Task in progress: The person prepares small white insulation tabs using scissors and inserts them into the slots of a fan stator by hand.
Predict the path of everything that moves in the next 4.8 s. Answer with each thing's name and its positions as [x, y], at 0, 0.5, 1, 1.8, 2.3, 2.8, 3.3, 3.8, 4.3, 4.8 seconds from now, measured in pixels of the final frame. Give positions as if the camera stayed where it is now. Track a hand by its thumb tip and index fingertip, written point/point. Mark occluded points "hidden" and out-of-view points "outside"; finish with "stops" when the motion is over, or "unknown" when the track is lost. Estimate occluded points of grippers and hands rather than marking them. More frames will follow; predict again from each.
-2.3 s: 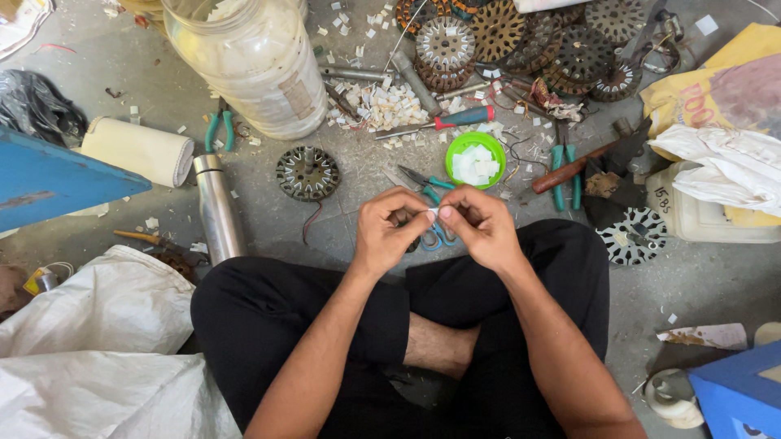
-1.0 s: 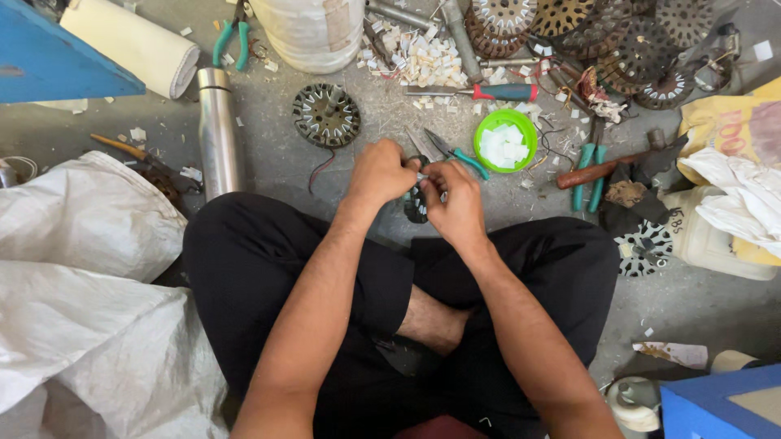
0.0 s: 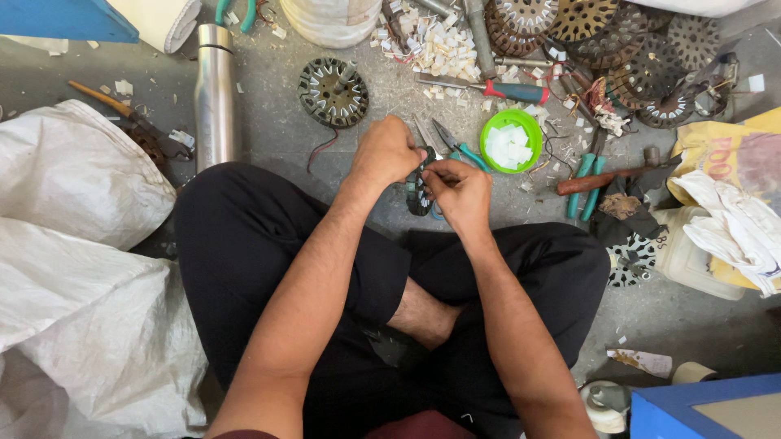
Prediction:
blue-handled scissors: [427, 149] [427, 149] [427, 149] [427, 149] [450, 197] [455, 211] [419, 216] [425, 163] [394, 165] [394, 167]
dark fan stator with shaft: [419, 185] [424, 183] [429, 165] [420, 175] stops
white insulation tab: hidden hidden [519, 138] [474, 150] [464, 137] [453, 116] [440, 99] [437, 93] [431, 94] [429, 94]
left hand: [424, 153]/[409, 155] [429, 156]/[407, 153] [423, 143]/[409, 145] [468, 149]/[460, 148] [462, 133]/[459, 134] [453, 119]/[456, 103] [436, 102]/[434, 85] [436, 97]/[434, 79] [429, 98]/[430, 79] [427, 97]/[428, 78]
right hand: [427, 172]/[425, 169] [520, 149]/[529, 136] [520, 140]/[527, 134] [475, 153]/[484, 144] [447, 200]/[464, 182] [468, 200]/[475, 188] [471, 257]/[448, 235] [457, 248]/[447, 232] [460, 246]/[451, 234] [460, 248]/[455, 236]

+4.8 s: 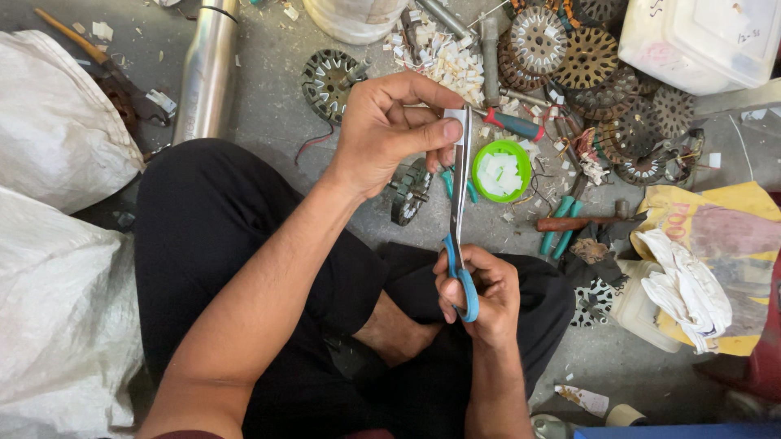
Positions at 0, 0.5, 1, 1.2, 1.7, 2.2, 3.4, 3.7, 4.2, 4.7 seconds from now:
blue-handled scissors: [458, 217] [456, 217] [500, 211] [485, 218] [465, 221] [460, 222] [461, 222] [460, 222] [455, 212] [463, 232]
white insulation tab: [454, 124] [452, 124] [464, 125] [457, 121] [458, 130] [458, 129] [457, 130] [455, 130] [463, 142] [482, 194]
left hand: [452, 127]/[456, 108] [450, 128]/[456, 109] [458, 130]/[454, 114] [454, 131]/[462, 97] [458, 133]/[458, 115] [459, 135]/[459, 115] [457, 135]/[460, 114] [453, 134]/[457, 115] [462, 145]/[472, 125] [479, 192]/[486, 178]
right hand: [446, 285]/[440, 270] [446, 284]/[441, 270] [478, 273]/[462, 252] [482, 291]/[452, 264] [464, 290]/[442, 268] [453, 288]/[439, 269] [454, 290]/[446, 273] [452, 289]/[445, 271] [452, 230]/[470, 214] [492, 198]/[500, 190]

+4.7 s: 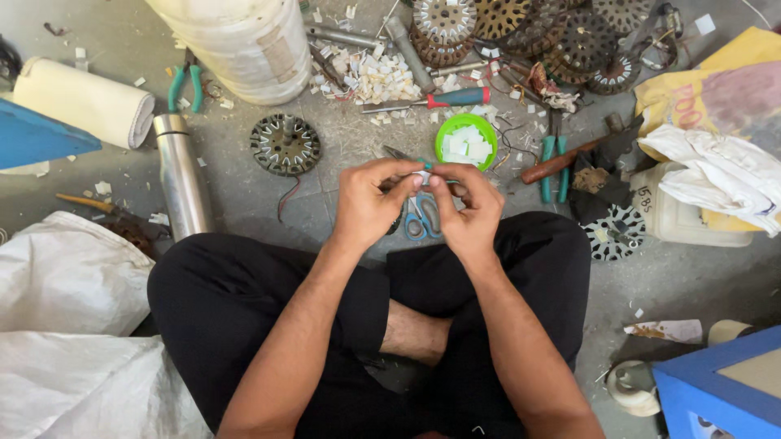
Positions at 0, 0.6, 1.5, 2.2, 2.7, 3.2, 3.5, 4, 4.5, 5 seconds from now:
white insulation tab: [422, 178] [428, 176] [437, 176] [437, 181] [431, 188] [432, 180] [441, 181] [440, 186] [440, 199] [432, 195]
left hand: [418, 177]/[417, 163] [428, 176]/[419, 162] [431, 179]/[426, 172] [432, 185]/[429, 173] [425, 186]/[425, 179] [422, 176]/[423, 173] [433, 185]/[430, 177] [435, 186]/[431, 176] [435, 202]/[431, 198] [427, 197]/[420, 197]
right hand: [434, 177]/[437, 167] [437, 176]/[435, 175] [434, 181]/[438, 174] [445, 185]/[450, 176] [439, 187]/[437, 183] [440, 189]/[442, 178] [449, 188]/[450, 181] [448, 192]/[450, 183] [448, 201]/[450, 199] [440, 195]/[444, 193]

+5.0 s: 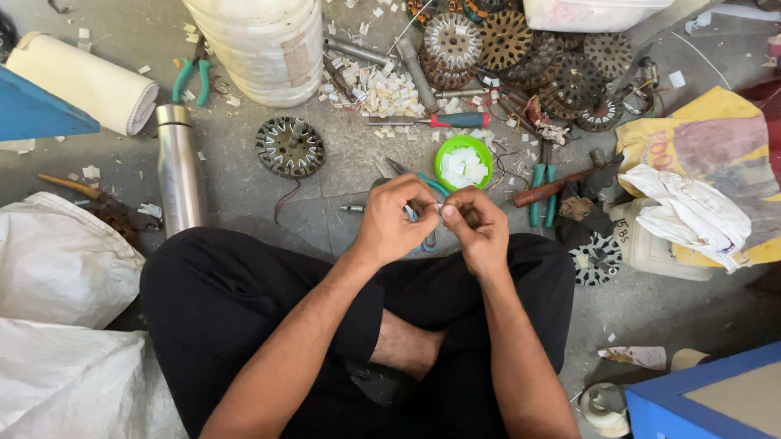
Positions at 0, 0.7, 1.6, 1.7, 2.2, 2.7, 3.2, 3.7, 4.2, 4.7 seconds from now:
blue-handled scissors: [428, 239] [428, 239] [428, 239] [428, 239] [428, 239] [428, 239] [428, 239] [428, 239] [428, 239] [421, 212]
dark fan stator with shaft: [406, 212] [373, 220] [378, 216] [377, 217] [375, 218] [382, 215] [380, 214] [365, 219] stops
white insulation tab: [441, 207] [396, 201] [393, 208] [392, 210] [389, 212] hidden hidden hidden hidden hidden
white insulation tab: hidden hidden hidden hidden hidden hidden [472, 158] [437, 187] [438, 182] [411, 148]
left hand: [437, 208]/[432, 208] [389, 188]/[368, 188] [389, 194]/[374, 190] [389, 194]/[375, 191] [389, 197]/[374, 195] [394, 205]/[378, 180] [401, 193]/[382, 163] [433, 186]/[430, 180] [433, 178]/[424, 172] [410, 152]/[413, 132]
right hand: [447, 208]/[450, 206] [403, 208]/[405, 194] [396, 212]/[397, 204] [396, 211]/[397, 207] [391, 213]/[391, 206] [440, 175]/[443, 164] [470, 165]/[467, 156] [445, 187]/[446, 178] [449, 181]/[455, 173] [422, 232]/[435, 214]

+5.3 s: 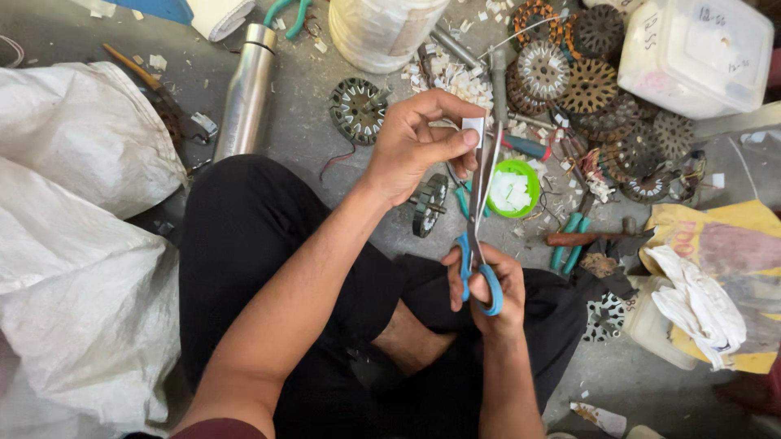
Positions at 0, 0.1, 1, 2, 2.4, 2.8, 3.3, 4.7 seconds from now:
blue-handled scissors: [475, 222] [474, 219] [470, 214] [471, 214] [471, 215] [470, 214] [473, 213] [508, 205]
right hand: [481, 284]/[449, 256] [474, 284]/[446, 259] [462, 279]/[448, 262] [464, 280]/[449, 263] [470, 279]/[452, 265] [470, 280]/[454, 267] [479, 281]/[453, 267] [500, 269]/[475, 250]

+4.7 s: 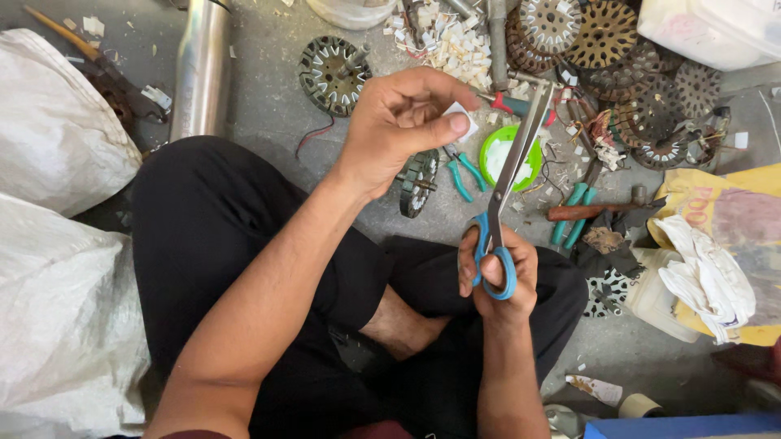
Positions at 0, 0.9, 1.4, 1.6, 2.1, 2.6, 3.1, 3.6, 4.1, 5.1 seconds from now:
blue-handled scissors: [502, 195] [466, 207] [465, 206] [464, 207] [465, 207] [464, 208] [453, 204] [439, 203] [478, 221] [478, 221]
white insulation tab: [461, 121] [459, 115] [460, 113] [460, 113] [456, 114] [454, 114] [454, 113] [478, 159] [484, 170] [492, 173]
left hand: [466, 123]/[468, 105] [460, 118]/[461, 100] [460, 117]/[460, 98] [460, 117]/[461, 98] [457, 118]/[458, 100] [453, 120]/[455, 98] [457, 120]/[466, 95] [471, 159]/[480, 141] [480, 165]/[483, 158] [492, 169]/[500, 162]
right hand: [493, 266]/[466, 240] [463, 280]/[444, 256] [460, 279]/[443, 256] [460, 278]/[443, 256] [463, 281]/[449, 261] [465, 284]/[450, 264] [445, 224]/[466, 219] [441, 216]/[448, 197] [496, 169]/[501, 161] [488, 177]/[494, 175]

